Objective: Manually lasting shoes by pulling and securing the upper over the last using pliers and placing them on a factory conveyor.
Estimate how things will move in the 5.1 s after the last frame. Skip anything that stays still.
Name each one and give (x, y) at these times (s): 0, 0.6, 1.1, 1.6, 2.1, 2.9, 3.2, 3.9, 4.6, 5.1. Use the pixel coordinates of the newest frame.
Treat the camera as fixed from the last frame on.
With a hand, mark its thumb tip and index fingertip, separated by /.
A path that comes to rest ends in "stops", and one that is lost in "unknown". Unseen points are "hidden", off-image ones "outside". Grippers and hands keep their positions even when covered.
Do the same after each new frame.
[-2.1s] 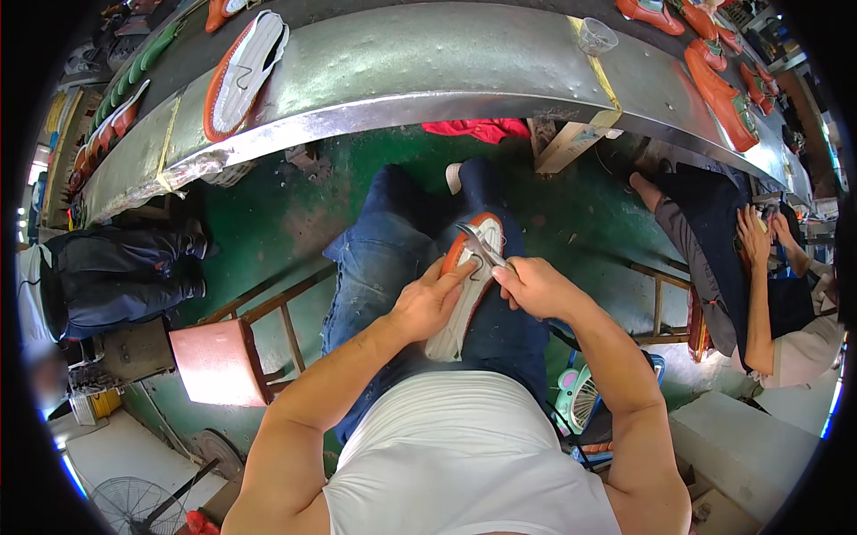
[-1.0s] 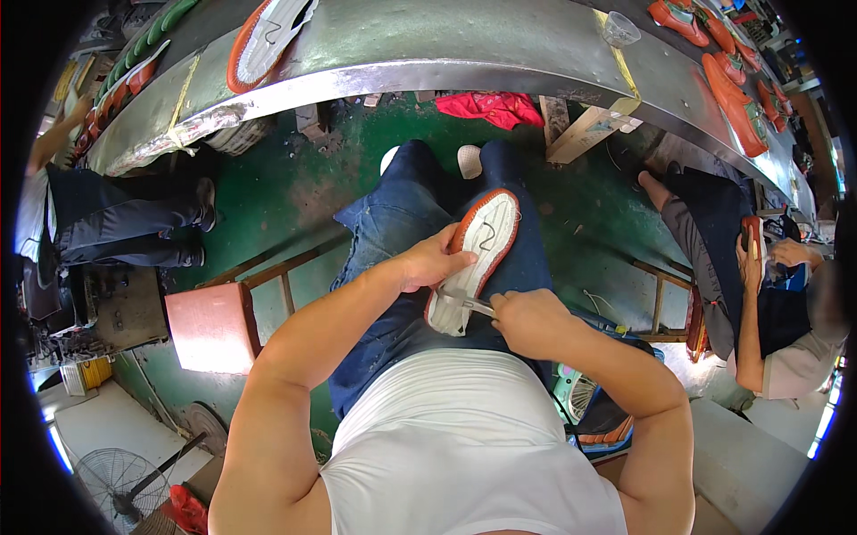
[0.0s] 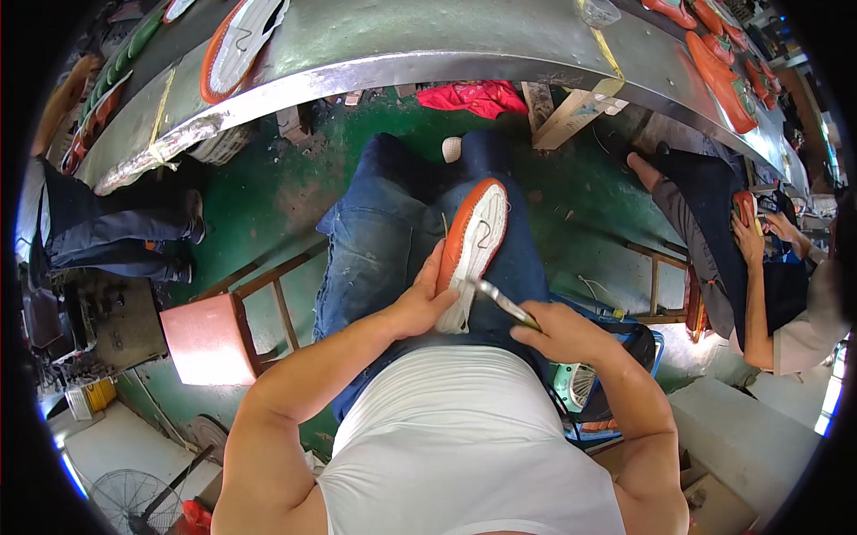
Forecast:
metal lasting pliers: (506, 304) (502, 325) (487, 335) (487, 335) (487, 335) (487, 335) (500, 316) (474, 267) (468, 258) (462, 251)
orange shoe on green last: (471, 254) (444, 263) (462, 251) (458, 266) (472, 272) (440, 266) (429, 244) (427, 263) stops
left hand: (458, 293)/(441, 245) (419, 242)/(462, 247) (424, 226)/(474, 226) (419, 224)/(445, 197) (448, 207)/(477, 221) (421, 268)/(397, 216) (444, 255)/(429, 182) (421, 222)/(413, 180) (416, 232)/(408, 184) (416, 239)/(409, 183)
right hand: (513, 333)/(516, 326) (506, 340)/(523, 302) (454, 308)/(486, 223) (465, 314)/(472, 237) (472, 320)/(484, 245) (447, 311)/(458, 238) (512, 329)/(514, 282) (475, 310)/(473, 297) (468, 290)/(461, 279) (461, 282)/(453, 283)

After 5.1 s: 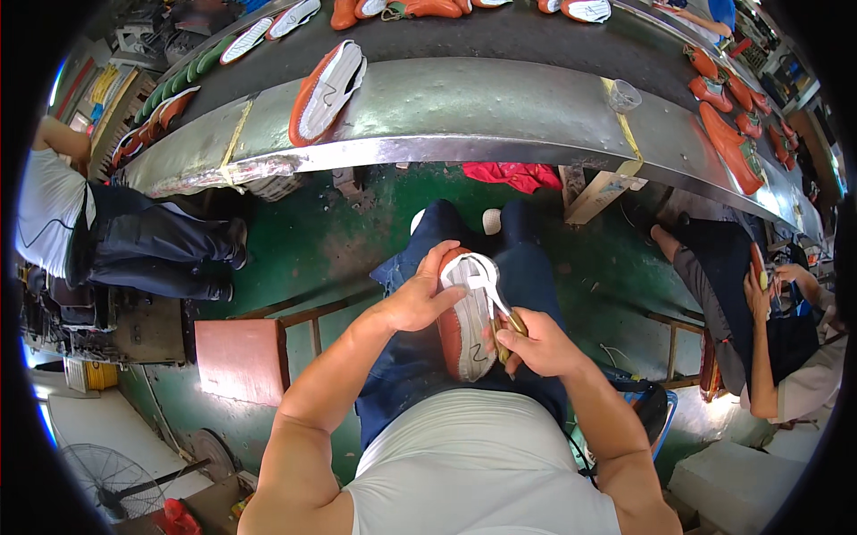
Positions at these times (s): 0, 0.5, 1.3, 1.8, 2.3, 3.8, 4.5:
metal lasting pliers: (499, 305) (486, 298) (551, 305) (543, 307) (546, 291) (531, 270) (525, 287)
orange shoe on green last: (467, 316) (464, 316) (463, 279) (556, 16) (565, 37) stops
orange shoe on green last: (426, 7) (426, 7) (426, 7) (426, 7) (426, 7) (426, 7) outside
orange shoe on green last: (371, 7) (371, 7) (371, 7) (371, 7) (371, 7) (371, 7) outside
orange shoe on green last: (344, 13) (344, 13) (344, 13) (344, 13) (344, 13) outside (374, 4)
left hand: (461, 293)/(458, 245) (459, 292)/(457, 248) (448, 272)/(443, 218) (554, 45)/(592, 25) (517, 26)/(512, 20) (402, 3)/outside (432, 10)/(406, 3)
right hand: (497, 331)/(489, 332) (501, 325)/(506, 311) (542, 324)/(541, 326) (540, 325)/(539, 333) (546, 303)/(538, 311) (531, 247)/(524, 258) (523, 262)/(515, 276)

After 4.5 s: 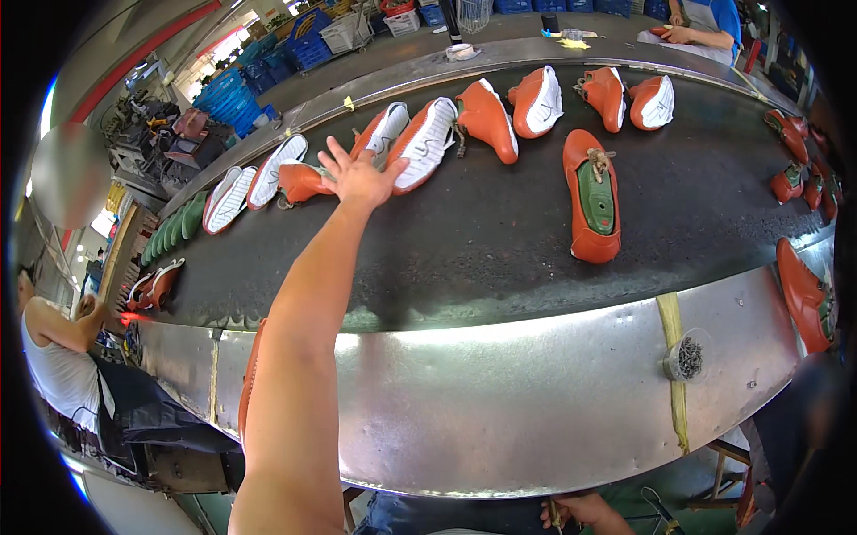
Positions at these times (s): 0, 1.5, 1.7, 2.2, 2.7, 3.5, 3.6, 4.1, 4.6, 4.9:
metal lasting pliers: (554, 514) outside outside outside outside outside outside outside outside outside
orange shoe on green last: (252, 381) (234, 412) outside outside outside outside outside outside outside outside
orange shoe on green last: (422, 144) (398, 408) stops
orange shoe on green last: (380, 135) (327, 377) stops
left hand: (404, 167)/(369, 157) (243, 427)/(234, 402) outside/(275, 509) outside outside/(546, 533) outside outside outside/(466, 523) outside/(464, 514) outside/(461, 523)
right hand: (553, 496)/(544, 507) outside outside outside outside/(568, 533) outside outside outside outside outside

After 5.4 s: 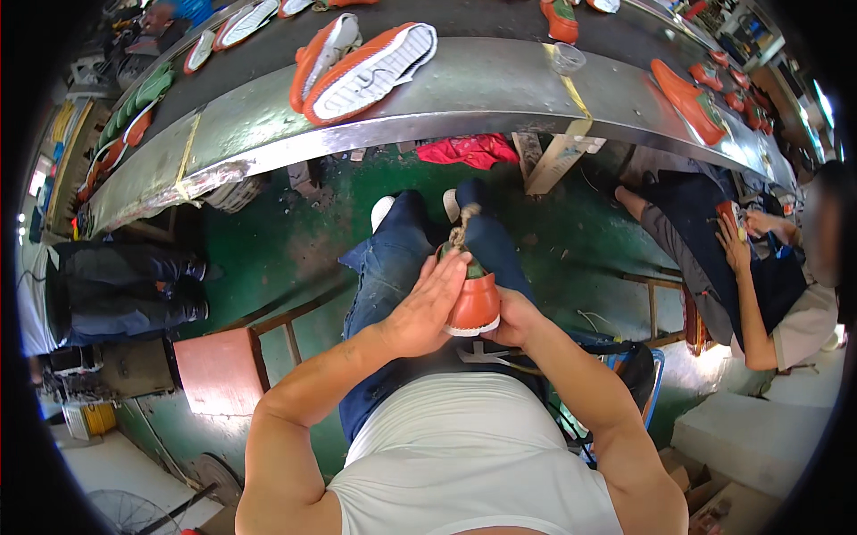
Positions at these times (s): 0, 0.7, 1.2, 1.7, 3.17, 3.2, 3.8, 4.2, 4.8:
metal lasting pliers: (490, 357) (490, 357) (490, 357) (490, 357) (497, 361) (497, 362) (509, 319) (485, 304) (476, 305)
orange shoe on green last: (470, 292) (468, 304) (477, 287) (469, 270) (459, 284) (460, 285) (463, 285) stops
left hand: (455, 326)/(461, 262) (444, 267)/(475, 272) (450, 244)/(478, 250) (480, 311)/(463, 243) (463, 257)/(450, 254) (459, 256)/(446, 255) (443, 316)/(456, 269) (442, 289)/(453, 271) (428, 266)/(446, 266)
right hand: (487, 278)/(461, 292) (487, 296)/(467, 311) (475, 324)/(494, 257) (479, 303)/(488, 247) (517, 376)/(522, 349) (519, 376)/(523, 350) (523, 353)/(522, 342) (522, 321)/(517, 311) (495, 327)/(501, 317)

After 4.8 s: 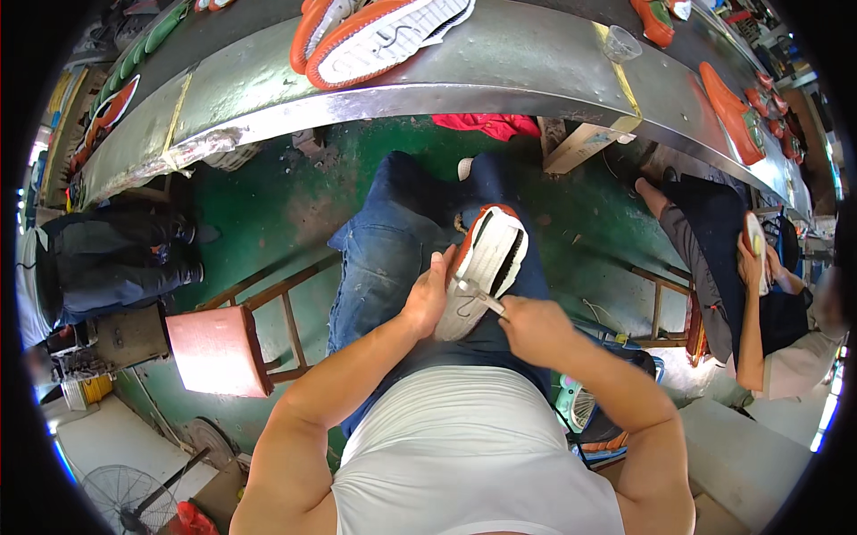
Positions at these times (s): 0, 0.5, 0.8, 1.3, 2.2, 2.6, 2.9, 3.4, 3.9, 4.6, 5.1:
metal lasting pliers: (485, 298) (512, 279) (526, 248) (494, 287) (534, 307) (524, 299) (529, 286) (500, 295) (526, 292) (523, 317) (497, 317)
left hand: (438, 254)/(456, 251) (467, 278)/(473, 244) (472, 286)/(488, 251) (459, 298)/(448, 263) (472, 284)/(469, 257) (473, 280)/(460, 280) (468, 265)/(461, 267) (465, 256)/(465, 242) (487, 257)/(478, 242) (495, 267)/(481, 251) (492, 268)/(475, 253)
right hand: (504, 326)/(511, 316) (523, 310)/(529, 296) (522, 281)/(528, 273) (504, 305)/(513, 306) (530, 336)/(531, 330) (528, 330)/(534, 324) (536, 316)/(549, 313) (493, 319)/(501, 314) (535, 313)/(520, 317) (530, 338)/(537, 331) (509, 337)/(522, 319)

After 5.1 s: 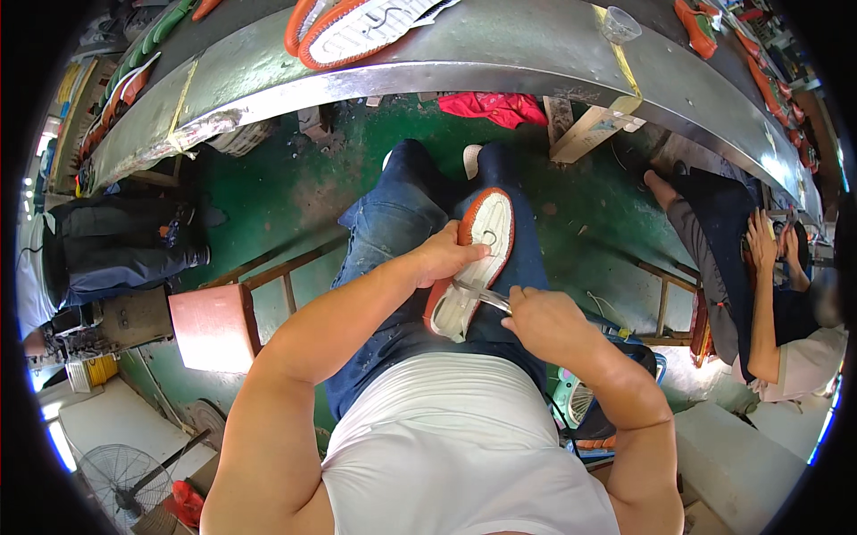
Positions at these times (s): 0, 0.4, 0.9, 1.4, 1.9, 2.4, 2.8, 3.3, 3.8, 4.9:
metal lasting pliers: (487, 297) (507, 313) (500, 335) (502, 282) (519, 275) (526, 276) (525, 272) (528, 280) (486, 274) (553, 288)
orange shoe on green last: (469, 263) (478, 268) (485, 264) (468, 262) (556, 2) outside stops
orange shoe on green last: (375, 29) (375, 29) (375, 29) (375, 29) (375, 29) (375, 29) (381, 26) (438, 219) (443, 266) (459, 259)
left hand: (489, 250)/(474, 235) (483, 273)/(473, 234) (473, 297)/(449, 239) (457, 300)/(444, 250) (546, 3)/outside outside outside (439, 190)/(421, 117) (435, 230)/(441, 188) (466, 316)/(453, 211)
right hand: (503, 322)/(517, 304) (508, 337)/(519, 328) (516, 353)/(529, 346) (509, 309)/(517, 315) (528, 290)/(512, 304) (535, 285)/(513, 301) (533, 282)/(512, 297) (520, 320)/(517, 302) (479, 307)/(472, 297) (530, 326)/(534, 297)

